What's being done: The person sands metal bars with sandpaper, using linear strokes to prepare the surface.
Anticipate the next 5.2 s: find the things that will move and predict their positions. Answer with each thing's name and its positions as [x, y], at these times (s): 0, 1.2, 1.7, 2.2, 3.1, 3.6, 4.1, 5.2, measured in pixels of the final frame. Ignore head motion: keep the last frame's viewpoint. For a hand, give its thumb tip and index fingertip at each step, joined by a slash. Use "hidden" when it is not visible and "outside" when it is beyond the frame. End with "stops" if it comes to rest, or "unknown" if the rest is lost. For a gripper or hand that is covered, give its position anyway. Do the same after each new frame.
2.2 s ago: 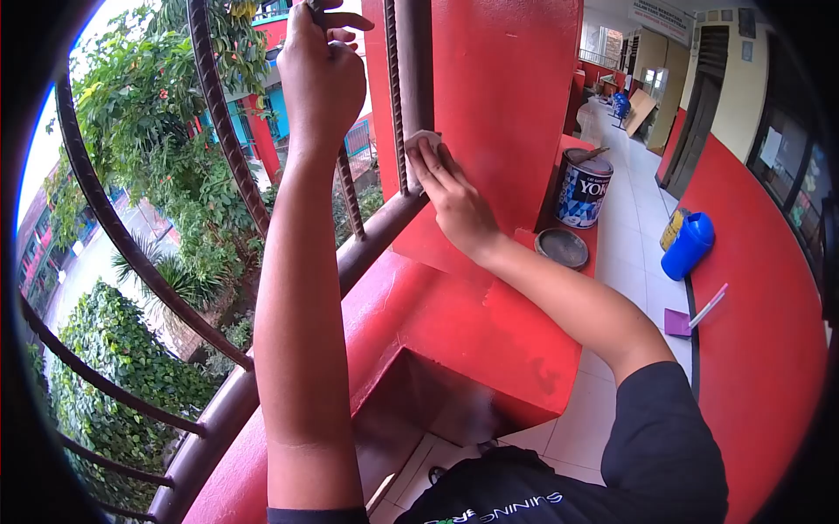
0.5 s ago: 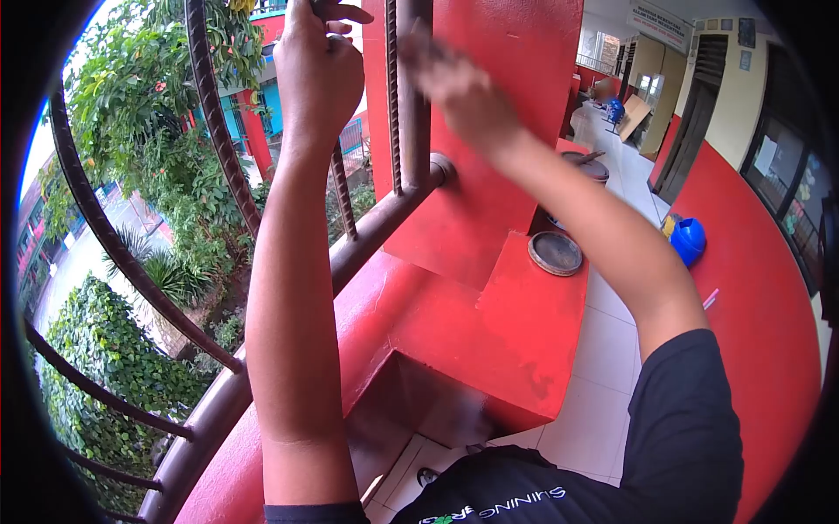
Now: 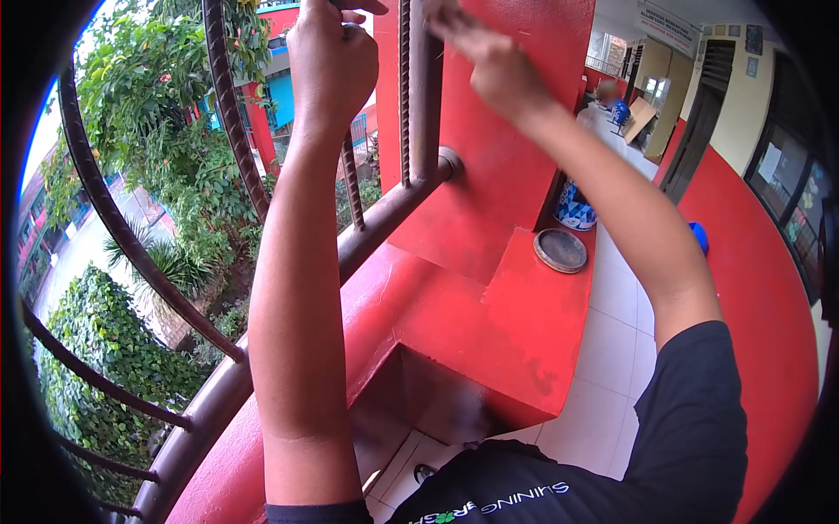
small piece of sandpaper: [430, 13] [444, 136] [454, 14] outside hidden hidden hidden outside
left hand: [331, 31]/outside [342, 27]/outside [333, 33]/outside [325, 51]/[330, 6] [325, 49]/[332, 14] [331, 44]/[341, 16] [331, 40]/[342, 20] [331, 33]/[341, 23]
right hand: [470, 48]/[428, 28] [445, 149]/[422, 119] [456, 26]/[423, 0] outside outside outside outside outside

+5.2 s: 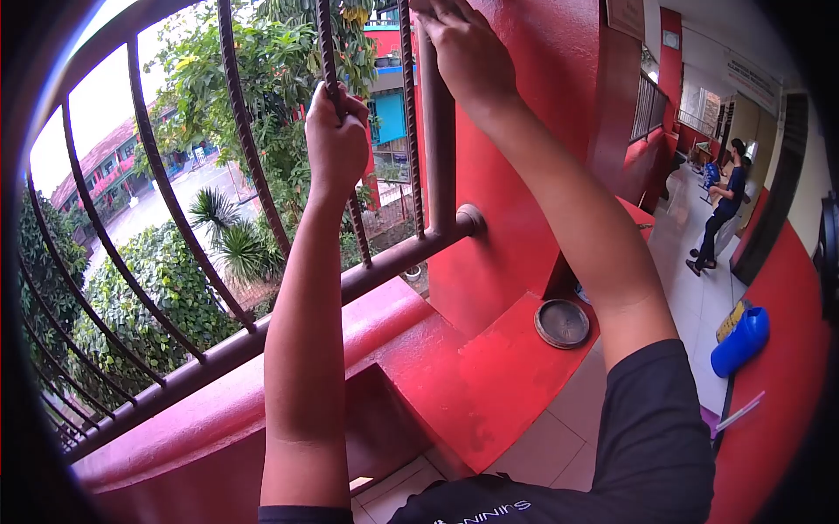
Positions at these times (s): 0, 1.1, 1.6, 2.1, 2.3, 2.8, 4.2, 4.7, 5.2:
small piece of sandpaper: [421, 5] [423, 101] [433, 153] [454, 196] [457, 222] [469, 228] hidden hidden [440, 230]
right hand: [434, 37]/[423, 19] [440, 120]/[421, 107] [446, 201]/[433, 181] [475, 235]/[452, 213] [459, 236]/[454, 204] [465, 240]/[465, 211] unknown

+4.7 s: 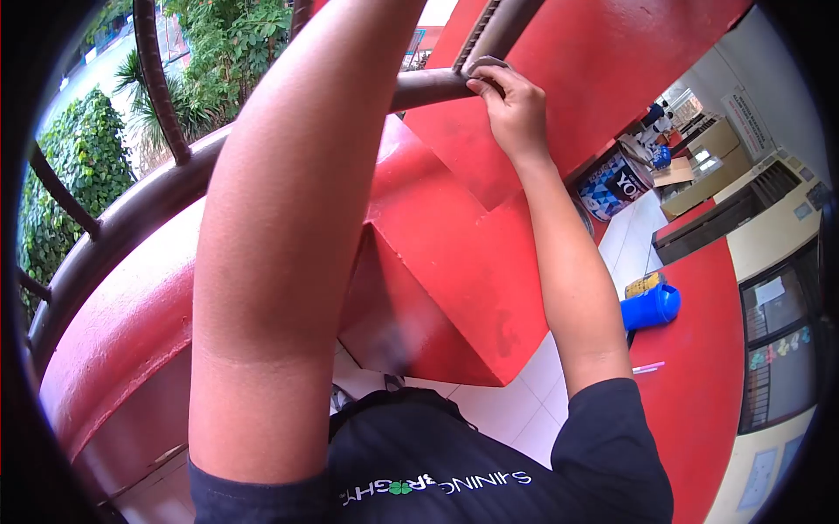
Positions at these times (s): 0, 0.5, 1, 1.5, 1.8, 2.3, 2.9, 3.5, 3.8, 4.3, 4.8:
small piece of sandpaper: hidden [479, 74] [494, 61] [503, 53] [495, 64] [484, 93] [493, 83] [482, 99] [500, 81] [508, 72] [503, 95]

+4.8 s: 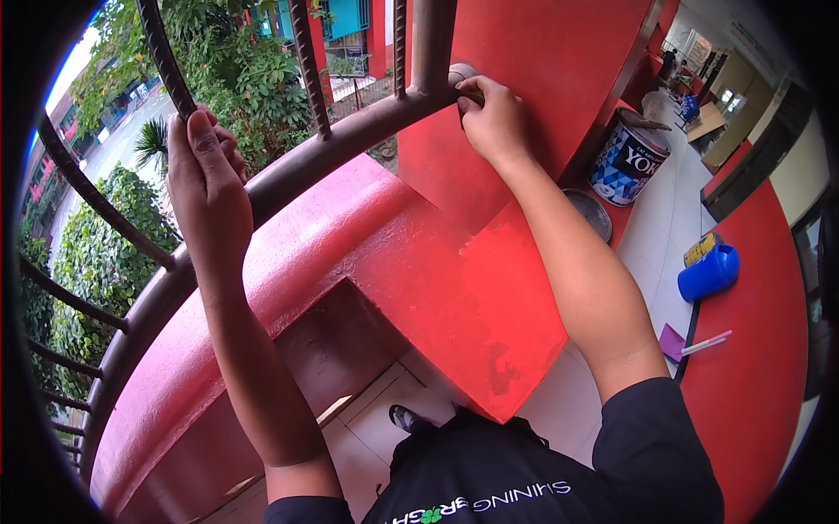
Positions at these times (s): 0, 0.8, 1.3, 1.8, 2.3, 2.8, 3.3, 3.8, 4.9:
small piece of sandpaper: [467, 100] [465, 97] [484, 82] [465, 85] [469, 93] [469, 93] [469, 92] [448, 62] [414, 107]
right hand: [464, 89]/[464, 81] [459, 102]/[463, 94] [475, 83]/[482, 71] [468, 87]/[462, 63] [467, 99]/[474, 93] [468, 92]/[477, 97] [464, 96]/[473, 99] [448, 71]/[462, 70] [404, 113]/[413, 96]

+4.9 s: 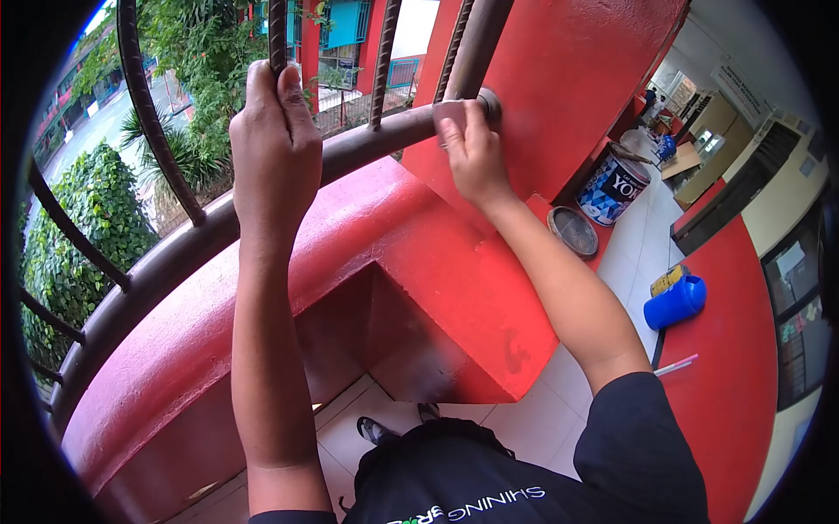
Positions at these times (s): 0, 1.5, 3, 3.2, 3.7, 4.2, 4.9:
small piece of sandpaper: [450, 118] [442, 119] [407, 135] [444, 123] [430, 122] [424, 108] [397, 122]
right hand: [442, 121]/[448, 109] [455, 138]/[445, 109] [429, 156]/[411, 127] [454, 149]/[438, 121] [455, 139]/[432, 111] [427, 127]/[414, 117] [428, 126]/[394, 110]

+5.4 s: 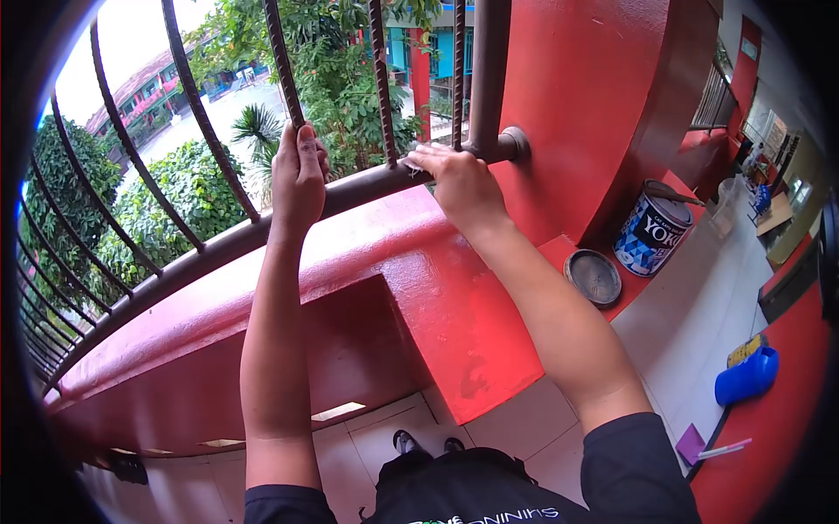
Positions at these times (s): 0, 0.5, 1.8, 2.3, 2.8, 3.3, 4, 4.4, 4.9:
small piece of sandpaper: [410, 162] [427, 160] [425, 163] [418, 165] [412, 166] [389, 189] [447, 160] [392, 184] [407, 176]
left hand: [306, 129]/[317, 137] [318, 151]/[304, 143] [131, 280]/[136, 275] unknown
right hand: [433, 163]/[413, 156] [448, 161]/[424, 151] [430, 200]/[403, 169] unknown

